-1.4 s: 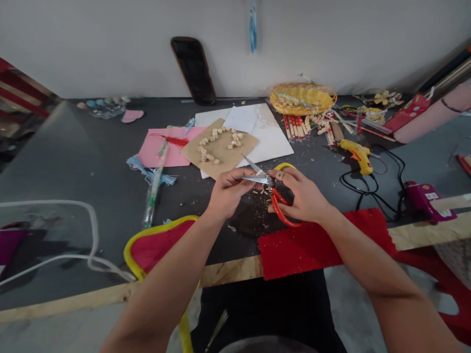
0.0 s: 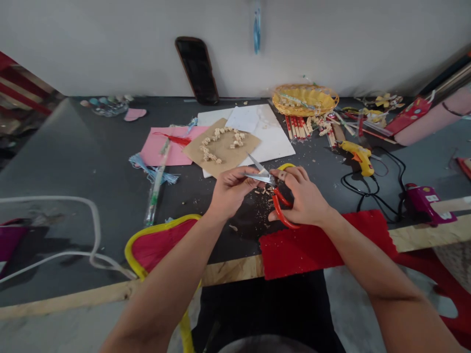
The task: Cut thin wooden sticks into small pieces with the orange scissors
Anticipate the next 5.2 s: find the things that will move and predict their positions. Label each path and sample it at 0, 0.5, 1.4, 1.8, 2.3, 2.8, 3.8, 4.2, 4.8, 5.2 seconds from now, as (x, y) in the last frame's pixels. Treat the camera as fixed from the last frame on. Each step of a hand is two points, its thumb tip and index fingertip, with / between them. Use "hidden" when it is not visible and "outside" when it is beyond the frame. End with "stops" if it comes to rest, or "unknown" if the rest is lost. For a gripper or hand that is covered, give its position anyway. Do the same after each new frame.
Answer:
orange and yellow handled scissors: (272, 180) (272, 181) (273, 182) (272, 182) (273, 181) (292, 161) (293, 162) (293, 161) (283, 167) (275, 178)
short thin wooden stick: (260, 173) (260, 173) (261, 175) (261, 173) (261, 173) (261, 171) (261, 174) (261, 170) (252, 165) (257, 168)
left hand: (263, 180)/(261, 175) (264, 180)/(261, 180) (264, 180)/(264, 184) (264, 180)/(263, 180) (263, 178)/(261, 181) (263, 174)/(260, 174) (268, 175)/(264, 177) (266, 176)/(265, 173) (258, 168)/(256, 172) (263, 172)/(259, 175)
right hand: (268, 220)/(269, 172) (269, 219)/(269, 173) (269, 213)/(270, 175) (270, 213)/(267, 176) (270, 209)/(270, 174) (297, 172)/(300, 157) (292, 176)/(295, 164) (297, 174)/(300, 161) (278, 197)/(282, 158) (271, 207)/(271, 171)

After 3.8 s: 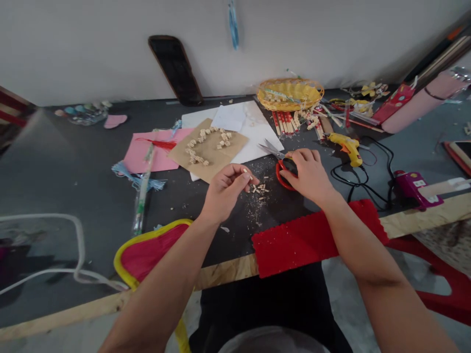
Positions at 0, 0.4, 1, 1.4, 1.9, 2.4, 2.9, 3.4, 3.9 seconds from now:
orange and yellow handled scissors: (281, 158) (282, 158) (269, 164) (262, 176) stops
short thin wooden stick: (246, 174) (246, 169) (236, 165) (242, 168) (242, 169) (244, 172) stops
left hand: (253, 174)/(250, 176) (252, 175)/(251, 172) (241, 168)/(241, 171) (248, 172)/(244, 175) (247, 173)/(247, 174) stops
right hand: (280, 172)/(283, 161) (287, 170)/(289, 157) (266, 195)/(268, 155) (260, 206)/(258, 169) (262, 201)/(257, 169) (260, 207)/(256, 171) stops

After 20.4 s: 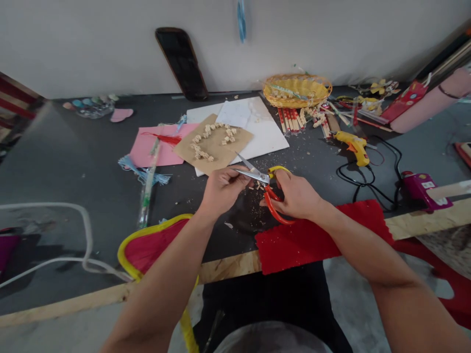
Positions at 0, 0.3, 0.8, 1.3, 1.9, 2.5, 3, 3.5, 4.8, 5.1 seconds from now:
orange and yellow handled scissors: (267, 179) (267, 178) (268, 180) (268, 176) (268, 179) (268, 181) (268, 176) (268, 179) (291, 155) (286, 161)
short thin wooden stick: (250, 172) (250, 171) (251, 175) (252, 170) (252, 172) (253, 177) (252, 171) (251, 171) (248, 167) (244, 164)
left hand: (252, 176)/(255, 182) (252, 176)/(254, 182) (256, 182)/(253, 186) (251, 175)/(255, 178) (251, 175)/(255, 180) (257, 184)/(252, 187) (256, 175)/(255, 176) (254, 176)/(255, 179) (253, 169)/(249, 167) (248, 167)/(248, 167)
right hand: (261, 198)/(274, 183) (263, 199)/(275, 183) (263, 203)/(275, 183) (263, 199)/(275, 179) (263, 200)/(276, 184) (266, 206)/(278, 186) (264, 199)/(277, 183) (264, 200)/(274, 182) (291, 171)/(299, 158) (296, 163)/(300, 164)

